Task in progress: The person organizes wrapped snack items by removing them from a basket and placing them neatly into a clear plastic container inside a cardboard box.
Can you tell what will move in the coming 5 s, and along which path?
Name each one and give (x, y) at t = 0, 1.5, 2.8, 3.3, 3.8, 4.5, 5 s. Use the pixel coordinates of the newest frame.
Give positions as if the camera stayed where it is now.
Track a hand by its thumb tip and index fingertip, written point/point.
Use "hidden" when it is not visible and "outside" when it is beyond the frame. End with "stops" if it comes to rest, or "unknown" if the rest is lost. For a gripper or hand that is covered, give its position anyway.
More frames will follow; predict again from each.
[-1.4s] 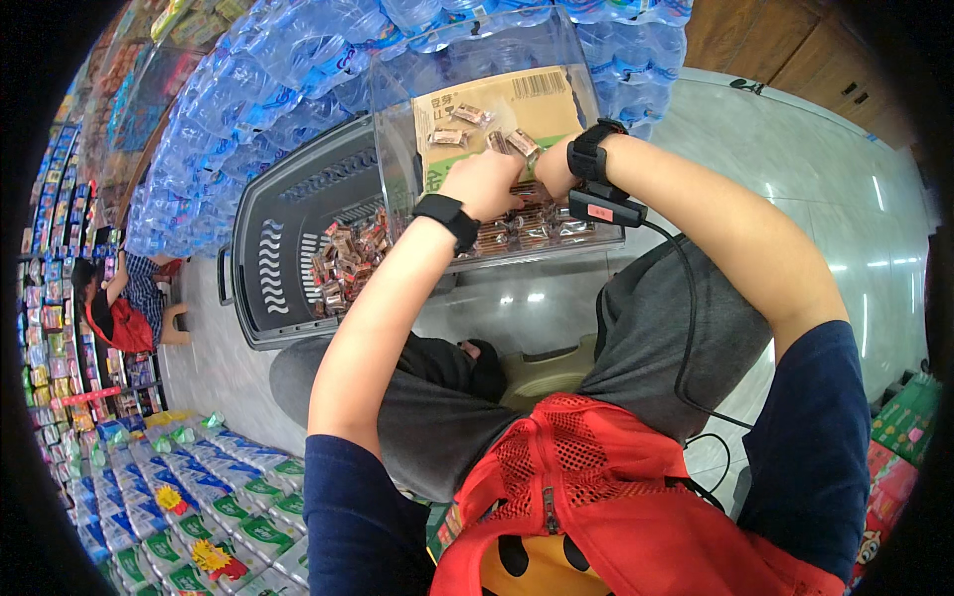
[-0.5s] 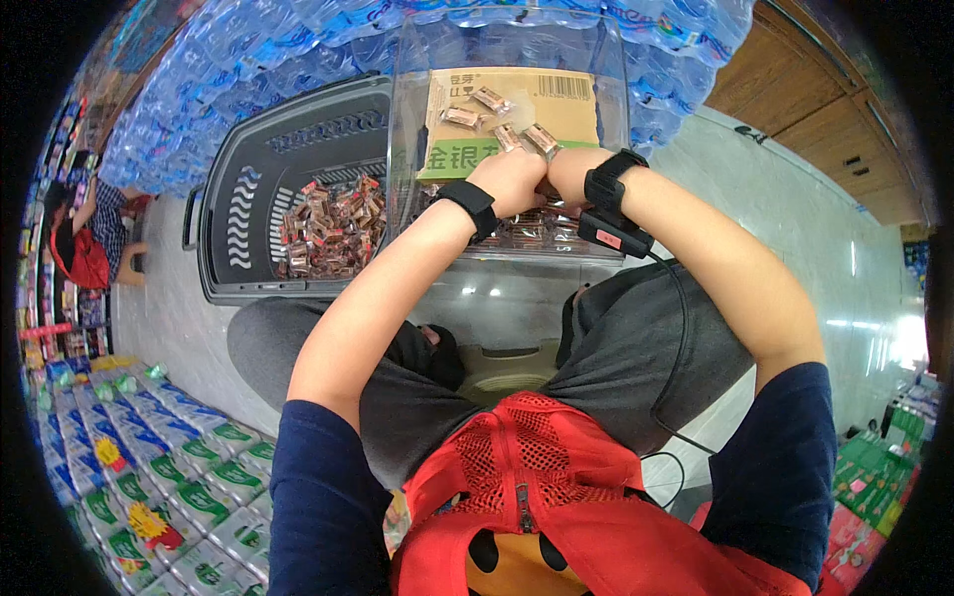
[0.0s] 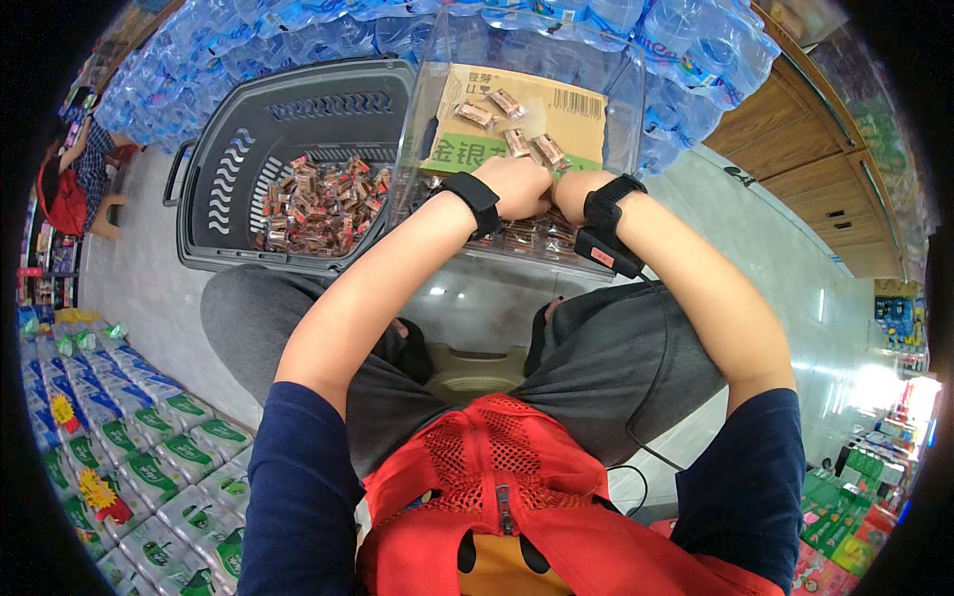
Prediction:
left hand: (541, 203)/(532, 196) (545, 224)/(562, 213) (557, 242)/(563, 223) (565, 228)/(554, 219) (556, 225)/(561, 223) (546, 224)/(548, 217) (469, 272)/(482, 243)
right hand: (570, 213)/(565, 209) (573, 167)/(576, 175) (588, 191)/(588, 191) (585, 208)/(582, 194) (582, 211)/(580, 186) (574, 194)/(573, 173) (578, 211)/(580, 182)

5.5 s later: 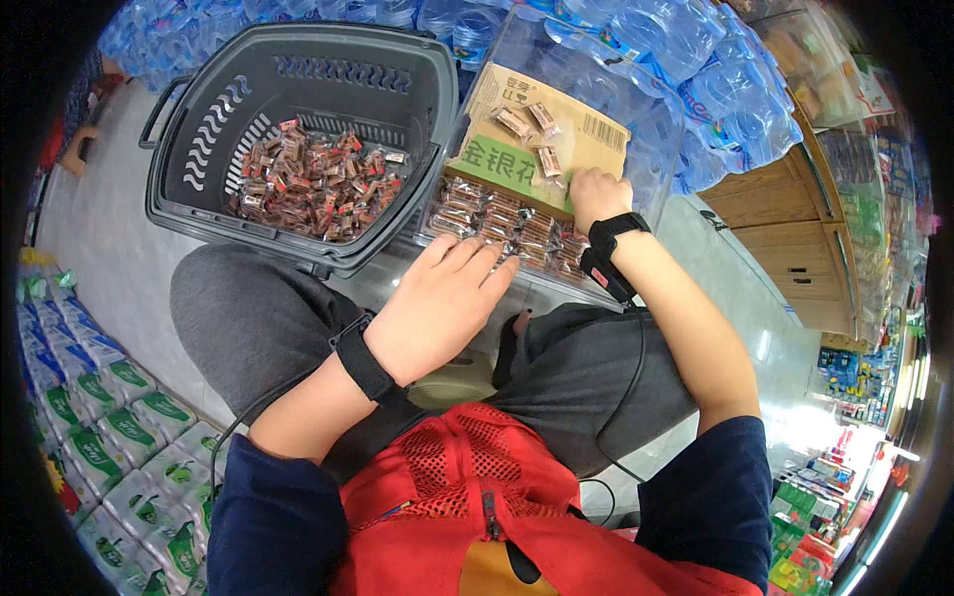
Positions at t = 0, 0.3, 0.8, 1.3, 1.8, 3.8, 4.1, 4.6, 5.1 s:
right hand: (581, 216)/(585, 191) (589, 211)/(590, 204) (584, 252)/(580, 250) (597, 247)/(595, 248) (601, 251)/(585, 244) (591, 241)/(573, 236) (586, 244)/(571, 242) (580, 239)/(571, 239) (582, 262)/(581, 270)

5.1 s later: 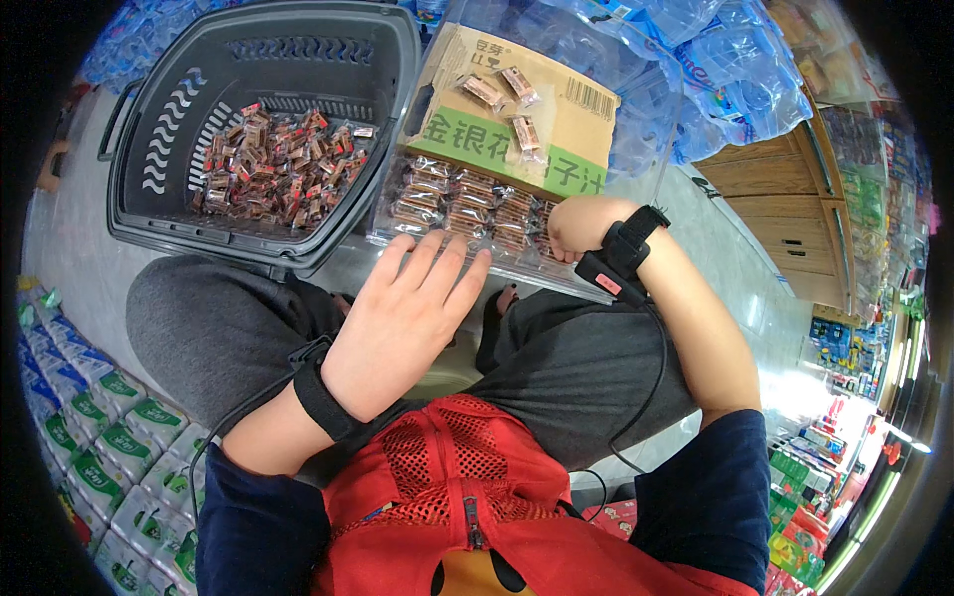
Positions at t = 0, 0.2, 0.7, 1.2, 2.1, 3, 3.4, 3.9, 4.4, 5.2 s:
brown wrapped snack: (526, 133) (526, 133) (526, 133) (522, 130) (418, 203) hidden hidden hidden hidden hidden
brown wrapped snack: (483, 91) (483, 91) (483, 91) (483, 91) (483, 91) (476, 93) (462, 110) (419, 190) stops
right hand: (566, 241)/(565, 248) (564, 247)/(564, 253) (539, 229)/(549, 241) (506, 140)/(537, 116) (429, 211)/(419, 200) (462, 110)/(457, 93) (453, 128)/(463, 113) (434, 189)/(425, 181) stops

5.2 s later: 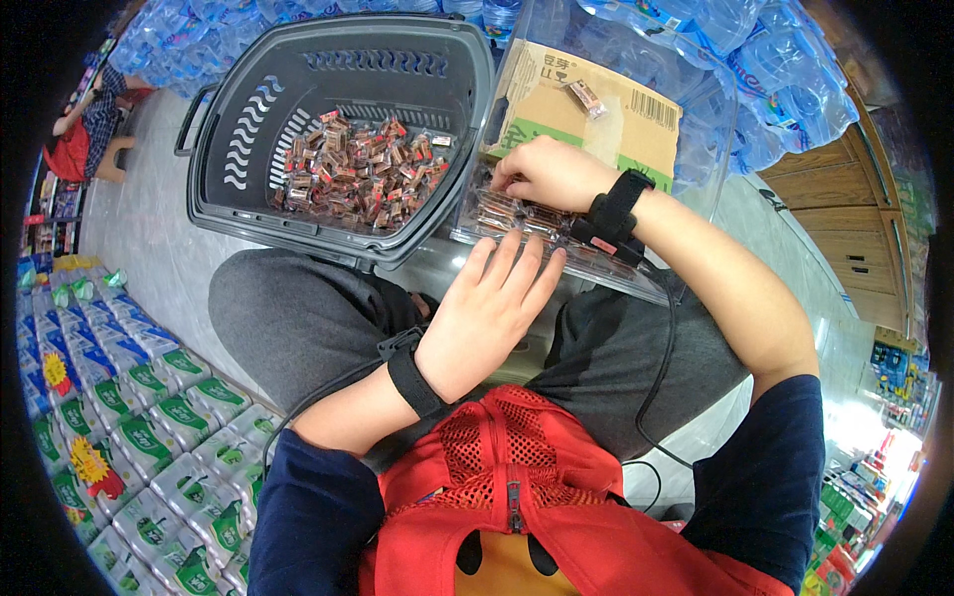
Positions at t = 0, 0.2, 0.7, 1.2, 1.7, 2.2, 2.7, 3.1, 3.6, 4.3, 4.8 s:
brown wrapped snack: (586, 97) (586, 97) (565, 105) (506, 179) (498, 186) hidden hidden hidden hidden hidden hidden
right hand: (513, 189)/(504, 182) (531, 133)/(521, 124) (572, 114)/(569, 90) (522, 182)/(517, 165) (517, 196)/(507, 173) (523, 204)/(516, 173) (511, 212)/(496, 178) (521, 212)/(511, 183) (514, 208)/(502, 174) (516, 196)/(497, 167) (518, 190)/(521, 148)

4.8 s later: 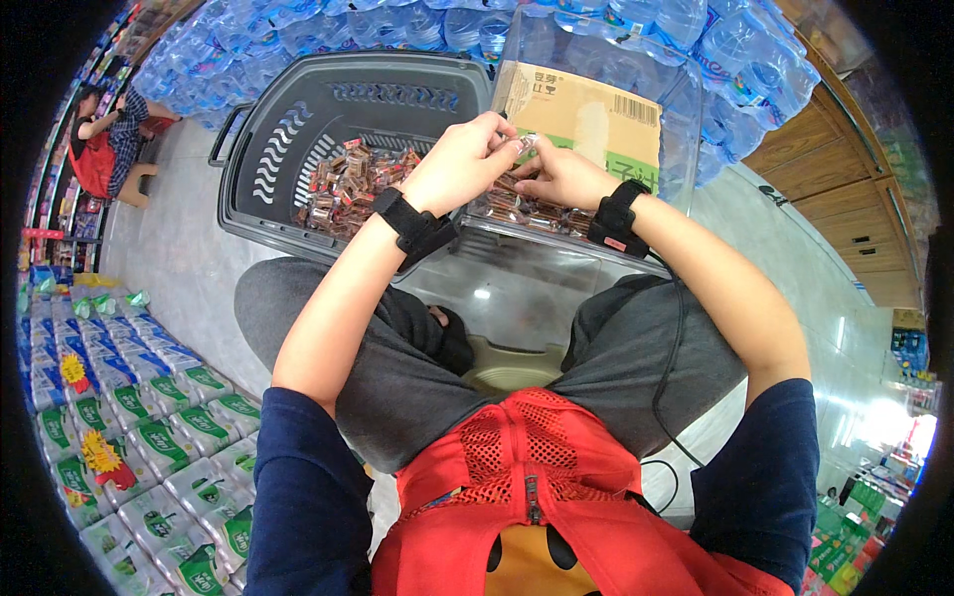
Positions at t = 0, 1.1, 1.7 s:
red and brown wrapped snack: (522, 148) (538, 160) (517, 164)
left hand: (516, 145)/(513, 140) (544, 203)/(533, 181) (571, 224)/(529, 193)
right hand: (521, 190)/(521, 154) (527, 174)/(536, 160) (534, 171)/(549, 163)

